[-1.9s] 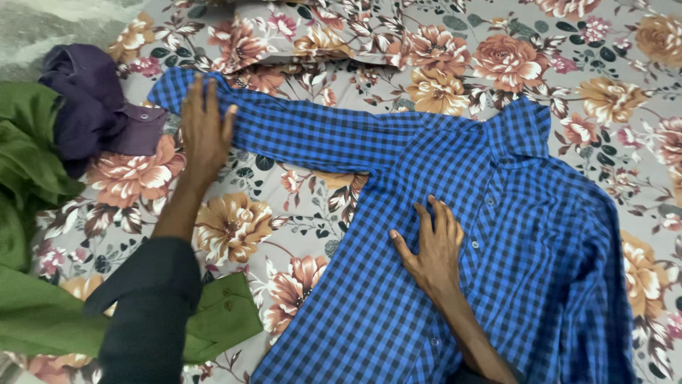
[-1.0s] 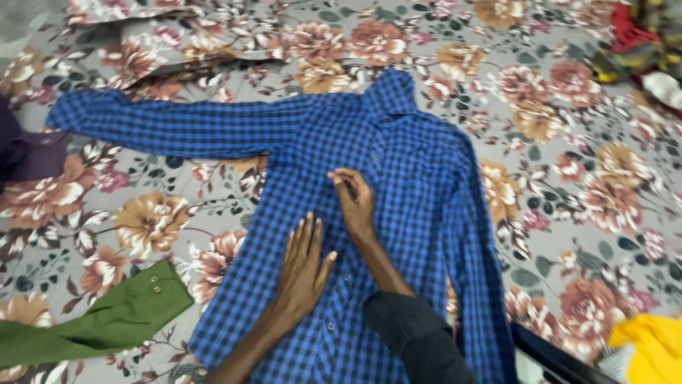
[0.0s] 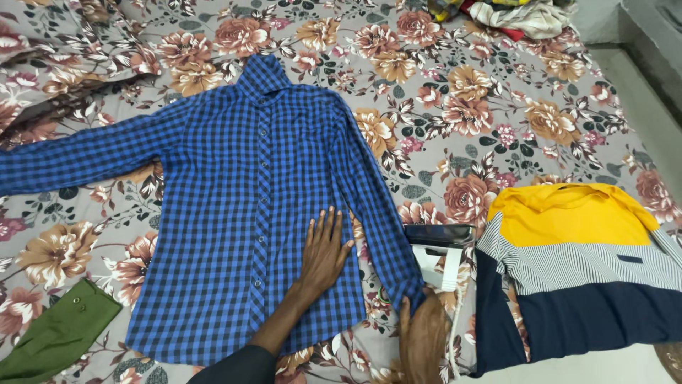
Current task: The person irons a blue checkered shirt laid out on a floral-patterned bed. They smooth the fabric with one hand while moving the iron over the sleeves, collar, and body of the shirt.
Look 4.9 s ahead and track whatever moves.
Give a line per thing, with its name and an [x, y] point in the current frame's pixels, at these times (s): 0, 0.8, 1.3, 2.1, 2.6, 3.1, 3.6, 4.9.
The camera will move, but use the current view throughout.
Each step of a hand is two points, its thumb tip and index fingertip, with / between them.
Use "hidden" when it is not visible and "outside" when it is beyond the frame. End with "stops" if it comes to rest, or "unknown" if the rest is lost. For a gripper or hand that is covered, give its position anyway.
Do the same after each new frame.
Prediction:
blue checkered shirt: [259, 203] [266, 200] [262, 201] [262, 200] [264, 201] [256, 210] [268, 194] [288, 150]
left hand: [351, 242]/[338, 215] [355, 241]/[340, 213] [365, 253]/[359, 220] [367, 254]/[363, 222] [368, 252]/[364, 223] [367, 255]/[365, 222] [375, 190]/[372, 170] [379, 89]/[374, 86]
right hand: [410, 301]/[431, 289] [594, 125]/[591, 121] [564, 107]/[567, 104] [472, 110]/[470, 104] [446, 103]/[446, 93] [513, 144]/[527, 151] [547, 137]/[552, 143] [551, 124]/[562, 125]

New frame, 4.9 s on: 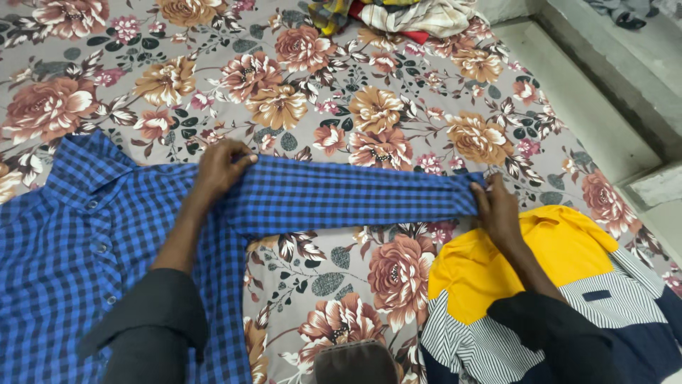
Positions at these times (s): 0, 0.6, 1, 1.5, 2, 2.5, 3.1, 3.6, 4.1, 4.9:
blue checkered shirt: [113, 299] [118, 300] [115, 299] [108, 289] [116, 312] [130, 360] [114, 369] outside outside outside
left hand: [258, 159]/[252, 154] [307, 179]/[312, 163] [339, 218]/[329, 173] [222, 179]/[190, 149] [220, 241]/[187, 198] outside outside outside outside outside
right hand: [475, 185]/[487, 184] [426, 187]/[422, 171] [362, 224]/[369, 178] [398, 215]/[411, 173] [403, 225]/[416, 182] outside outside outside outside outside

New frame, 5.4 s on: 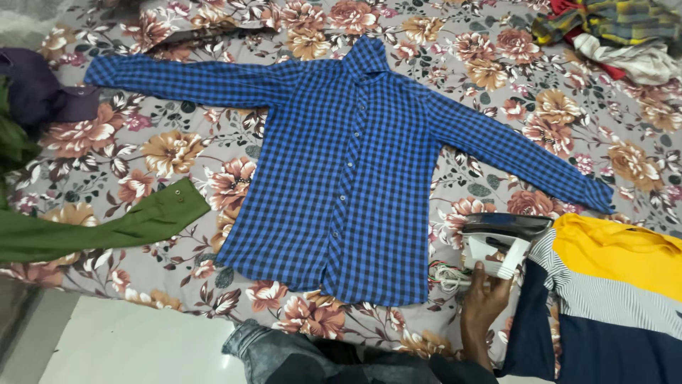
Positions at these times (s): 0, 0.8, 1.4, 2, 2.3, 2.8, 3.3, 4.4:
white clothes iron: [501, 243] [413, 225] [390, 206] [400, 216] [405, 207] [416, 202] [421, 215] [377, 227]
left hand: outside [351, 257]/[337, 225] [350, 260]/[333, 226] [349, 259]/[332, 225] [349, 259]/[332, 226] [348, 260]/[331, 226] [347, 260]/[330, 226] [313, 243]/[298, 212]
right hand: [478, 265]/[495, 257] [420, 216]/[426, 219] [391, 194]/[403, 197] [401, 193]/[414, 198] [406, 189]/[421, 195] [417, 182]/[430, 188] [424, 199]/[439, 206] [374, 212]/[390, 212]

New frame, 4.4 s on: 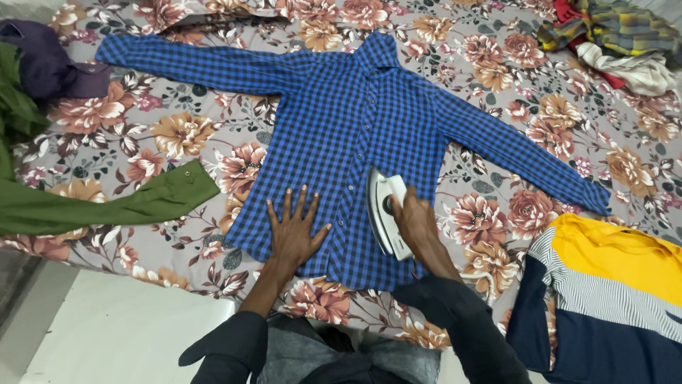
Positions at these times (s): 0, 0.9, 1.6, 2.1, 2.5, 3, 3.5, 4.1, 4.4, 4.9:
white clothes iron: [391, 213] [410, 241] [432, 285] [444, 167] [403, 165] [416, 151] [426, 130] [432, 121] [436, 118] [435, 140]
left hand: [329, 225]/[315, 193] [328, 224]/[315, 192] [330, 224]/[315, 193] [379, 197]/[371, 169] [378, 197]/[369, 170] [376, 196]/[368, 171] [375, 193]/[367, 168] stops
right hand: [393, 198]/[408, 199] [414, 227]/[426, 231] [436, 269]/[451, 262] [443, 159]/[458, 152] [399, 141]/[415, 144] [414, 124]/[431, 128] [423, 108]/[440, 114] [433, 93]/[449, 98] [437, 90]/[454, 95] [433, 115]/[451, 119]

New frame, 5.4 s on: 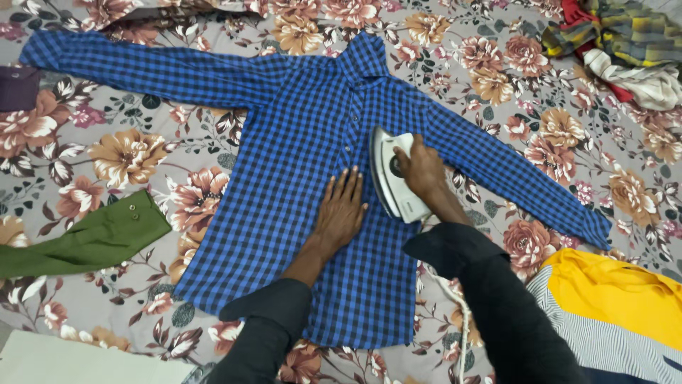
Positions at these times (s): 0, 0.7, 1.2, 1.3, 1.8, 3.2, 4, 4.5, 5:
white clothes iron: [399, 175] [389, 141] [387, 128] [389, 125] [395, 120] [410, 111] [408, 149] [419, 142] [461, 129]
left hand: [366, 204]/[359, 177] [360, 199]/[352, 171] [360, 196]/[351, 169] [359, 197]/[350, 169] [357, 197]/[348, 169] [356, 197]/[347, 170] [359, 197]/[351, 169] [359, 196]/[351, 168] [405, 150]/[405, 131]
right hand: [395, 150]/[415, 141] [387, 112]/[406, 108] [385, 100]/[404, 98] [385, 97]/[404, 95] [395, 90]/[413, 89] [410, 86]/[428, 84] [409, 120]/[428, 118] [421, 119]/[437, 118] [460, 99]/[474, 100]

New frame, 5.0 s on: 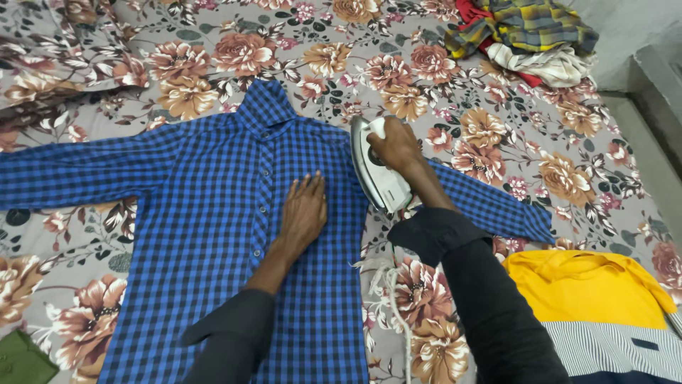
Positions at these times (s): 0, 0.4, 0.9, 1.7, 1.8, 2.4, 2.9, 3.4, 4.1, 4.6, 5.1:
white clothes iron: [378, 165] [365, 169] [392, 174] [420, 184] [420, 189] [434, 199] [451, 208] [466, 197] [478, 207] [489, 204] [496, 206]
left hand: [326, 200]/[322, 178] [342, 197]/[327, 165] [340, 198]/[325, 166] [340, 196]/[325, 166] [340, 196]/[325, 166] [340, 197]/[325, 166] [341, 197]/[327, 166] stops
right hand: [368, 136]/[384, 132] [354, 133]/[371, 126] [384, 143]/[400, 141] [417, 153]/[433, 153] [419, 156]/[435, 155] [432, 168]/[450, 167] [451, 173]/[468, 174] [465, 169]/[481, 169] [483, 173]/[500, 177] [493, 175]/[508, 181] [503, 177]/[519, 183]

